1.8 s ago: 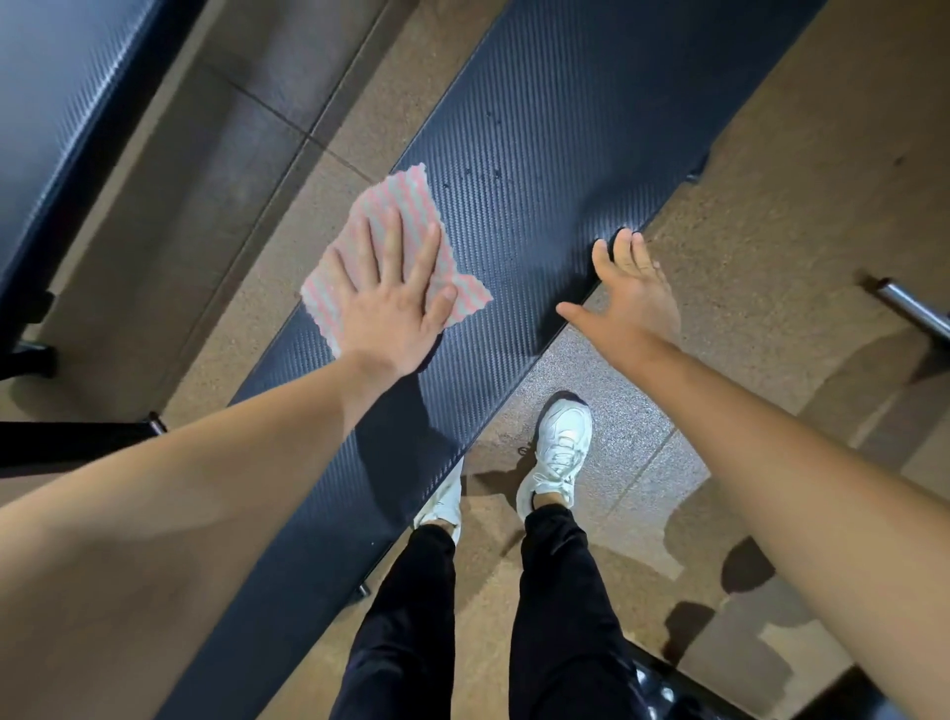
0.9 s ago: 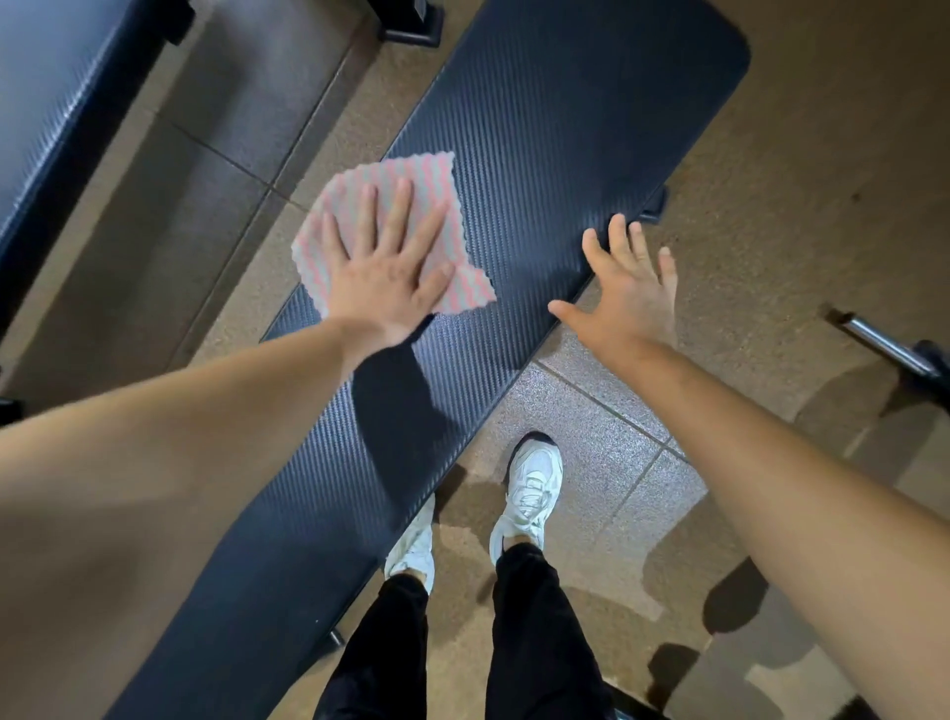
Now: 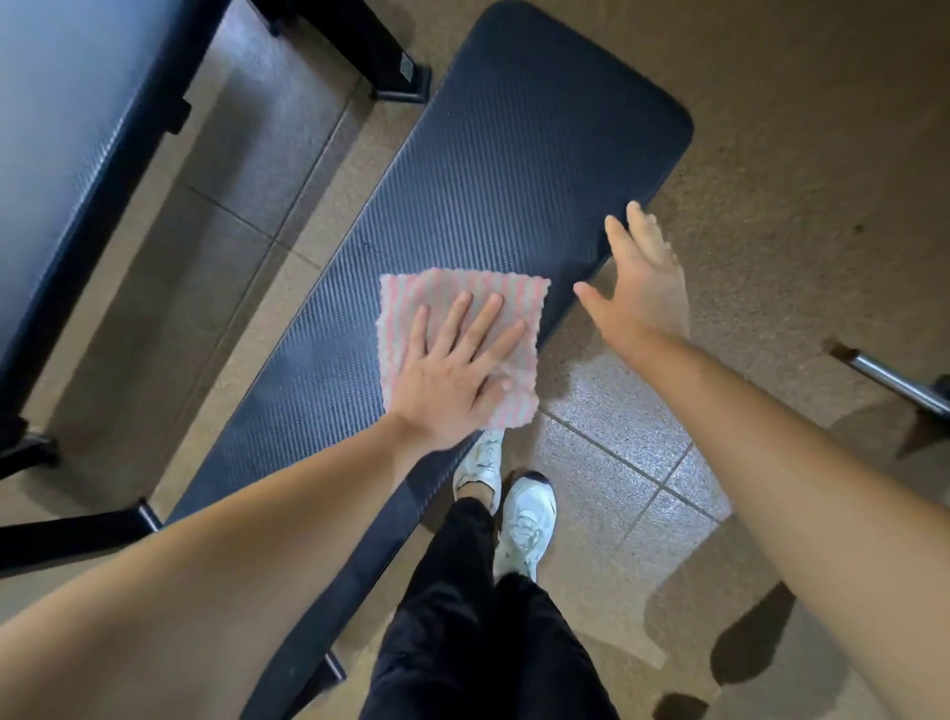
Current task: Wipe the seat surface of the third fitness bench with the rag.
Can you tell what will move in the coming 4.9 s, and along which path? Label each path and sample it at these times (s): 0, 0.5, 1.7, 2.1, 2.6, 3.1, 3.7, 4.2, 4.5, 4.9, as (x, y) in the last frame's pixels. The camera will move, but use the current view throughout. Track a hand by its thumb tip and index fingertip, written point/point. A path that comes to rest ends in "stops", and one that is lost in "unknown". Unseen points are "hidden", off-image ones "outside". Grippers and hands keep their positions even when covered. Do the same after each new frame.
pink striped rag: (462, 344) (435, 196) (510, 74) (612, 142) (610, 148) (730, 50) (613, 40) outside (450, 38) (403, 107)
left hand: (505, 378)/(512, 323) (477, 205)/(464, 151) (561, 68)/(536, 17) (707, 173)/(689, 106) (570, 204)/(514, 162) (578, 229)/(515, 160) (573, 233)/(514, 157) (562, 217)/(513, 141) (522, 199)/(489, 164) (430, 287)/(385, 268)
right hand: (582, 286)/(614, 222) (577, 281)/(607, 219) (676, 162)/(675, 119) (741, 131)/(738, 92) (617, 193)/(638, 92) (757, 43)/(725, 42) (608, 44)/(609, 60) outside/(476, 10) (456, 29)/(454, 46) (413, 104)/(406, 118)

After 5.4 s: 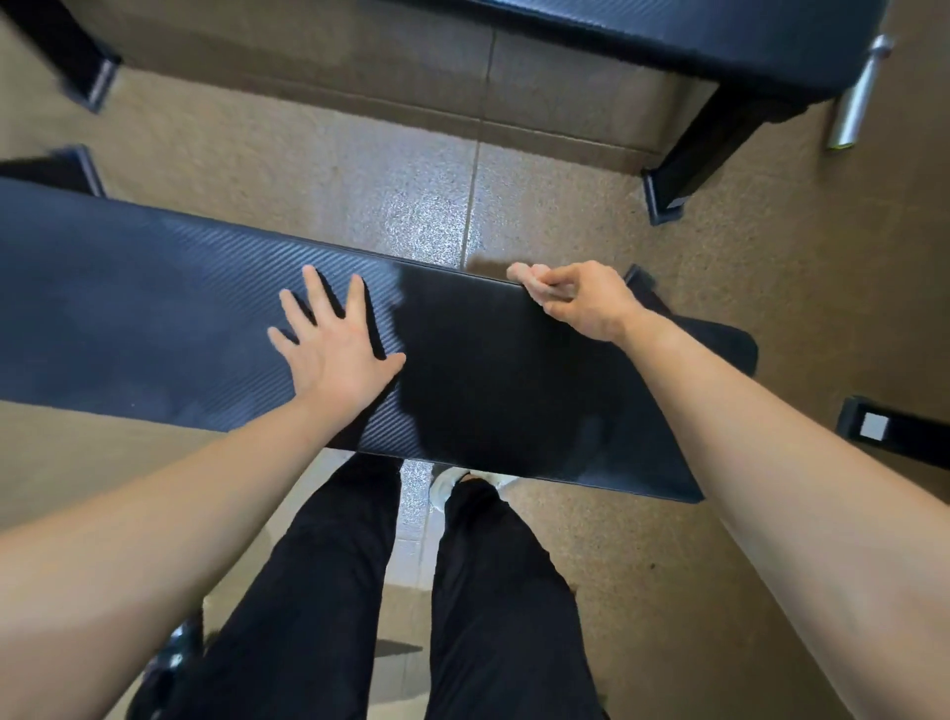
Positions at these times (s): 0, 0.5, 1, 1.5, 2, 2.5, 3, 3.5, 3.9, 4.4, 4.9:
pink striped rag: (537, 282) (425, 258) (342, 242) (128, 202) (21, 177) outside outside outside outside outside outside
left hand: (405, 357)/(352, 277) (390, 373)/(339, 281) (335, 370)/(311, 305) (122, 300)/(1, 252) (79, 311)/outside outside outside outside outside outside outside
right hand: (550, 302)/(535, 285) (441, 281)/(426, 255) (361, 264)/(361, 256) (124, 217)/(118, 208) (21, 199)/(23, 188) outside outside outside outside outside outside

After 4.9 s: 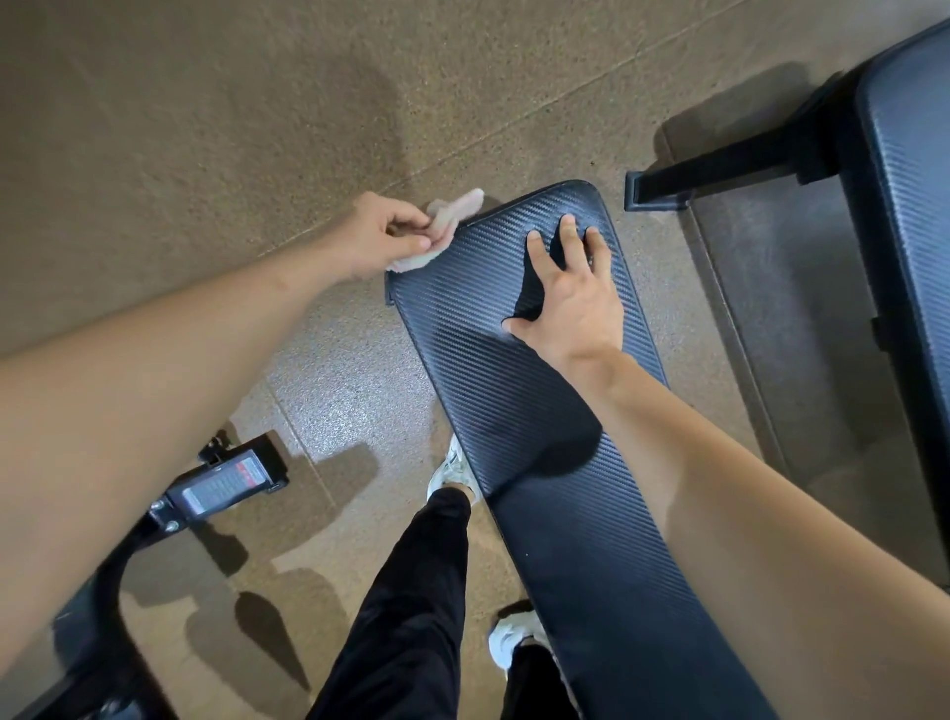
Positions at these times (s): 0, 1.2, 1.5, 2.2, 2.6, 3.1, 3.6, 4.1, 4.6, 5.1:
pink striped rag: (438, 230) (465, 448) (474, 480) (521, 578) (554, 639) outside outside outside outside outside
left hand: (427, 247)/(439, 224) (473, 444)/(467, 459) (481, 481)/(469, 495) (517, 562)/(517, 578) (552, 621)/(548, 643) outside outside outside outside outside
right hand: (505, 318)/(540, 228) (571, 505)/(619, 445) (587, 516)/(624, 448) (619, 692)/(683, 651) (623, 690)/(678, 644) outside outside outside outside outside

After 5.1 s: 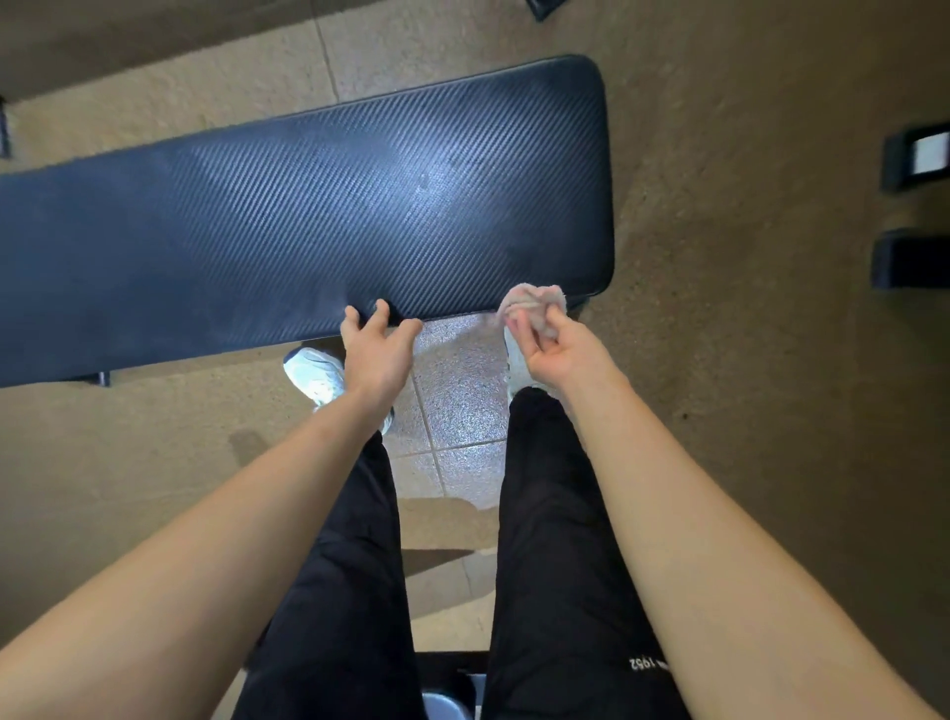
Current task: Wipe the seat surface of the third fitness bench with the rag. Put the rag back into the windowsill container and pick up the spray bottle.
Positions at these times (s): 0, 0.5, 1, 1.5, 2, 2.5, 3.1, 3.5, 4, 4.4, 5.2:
pink striped rag: (531, 309) (633, 259) (610, 144) (536, 317) outside outside outside outside outside outside hidden
left hand: (417, 318)/(389, 310) (446, 308)/(397, 306) (444, 315)/(393, 304) (383, 321)/(374, 305) outside outside outside outside outside outside unknown
right hand: (543, 302)/(526, 307) (642, 256)/(640, 249) (618, 149)/(604, 150) (553, 326)/(546, 333) outside/(43, 516) outside outside outside outside outside unknown

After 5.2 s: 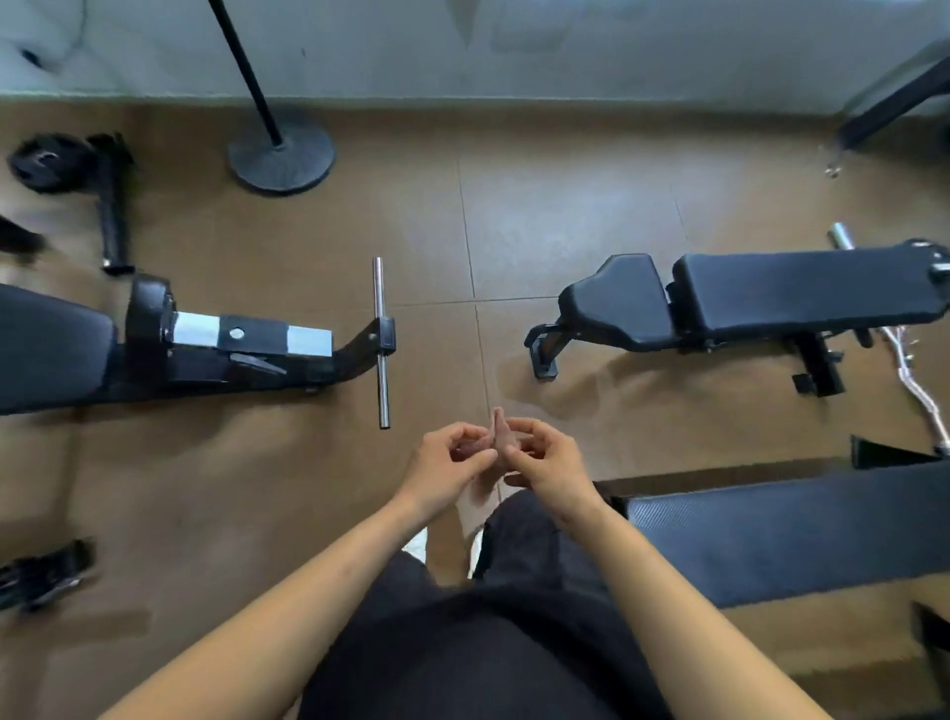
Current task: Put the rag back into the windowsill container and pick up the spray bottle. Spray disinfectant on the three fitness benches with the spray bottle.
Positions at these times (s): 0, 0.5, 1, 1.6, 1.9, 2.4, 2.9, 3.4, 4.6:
pink striped rag: (494, 445) (515, 255) (524, 120) (563, 12) outside outside stops
left hand: (494, 456)/(491, 439) (539, 213)/(536, 203) (528, 39)/(532, 36) outside outside outside outside outside outside
right hand: (500, 442)/(500, 428) (547, 199)/(541, 187) (552, 35)/(550, 41) outside outside outside outside outside outside

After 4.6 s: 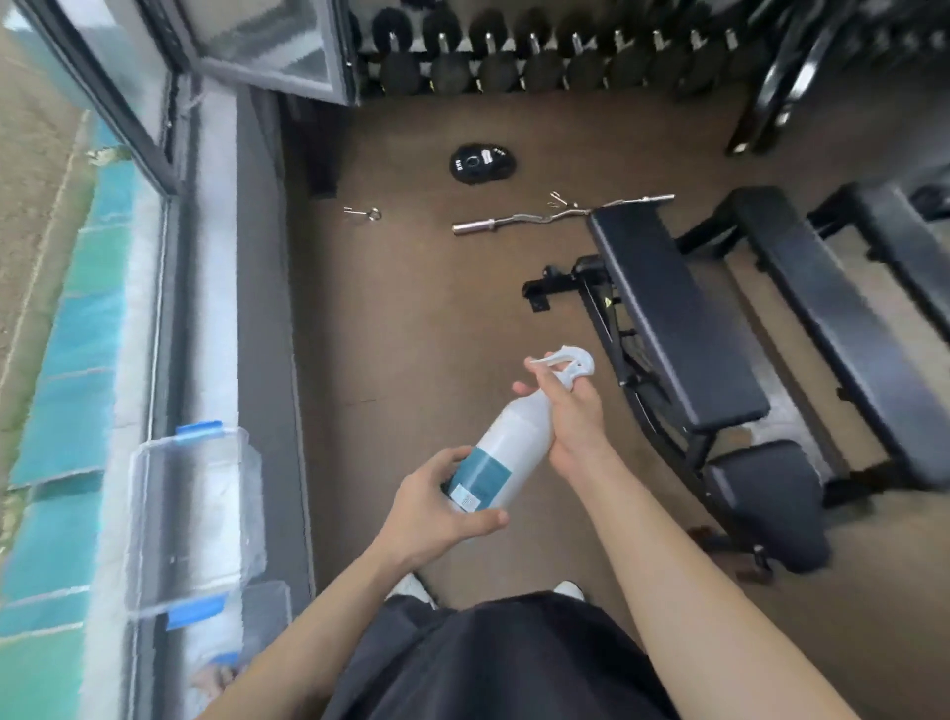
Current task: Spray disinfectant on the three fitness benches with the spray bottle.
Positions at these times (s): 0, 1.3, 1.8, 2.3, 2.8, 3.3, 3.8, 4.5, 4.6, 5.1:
white spray bottle with teal label: (512, 441) (843, 541) (792, 444) (735, 315) (696, 238) (698, 249) (740, 329) (831, 542) (839, 574) (863, 583)
left hand: (502, 520)/(484, 460) (892, 570)/(870, 535) (816, 442)/(799, 418) (759, 305)/(739, 296) (733, 220)/(706, 223) (728, 228)/(703, 231) (745, 303)/(736, 303) (854, 552)/(834, 524) (874, 596)/(848, 561) (930, 626)/(897, 582)
right hand: (530, 366)/(538, 361) (927, 506)/(946, 516) (859, 388)/(859, 392) (784, 246)/(788, 254) (732, 168)/(733, 175) (734, 174)/(738, 181) (789, 262)/(799, 263) (921, 499)/(932, 508) (939, 532)/(939, 540) outside

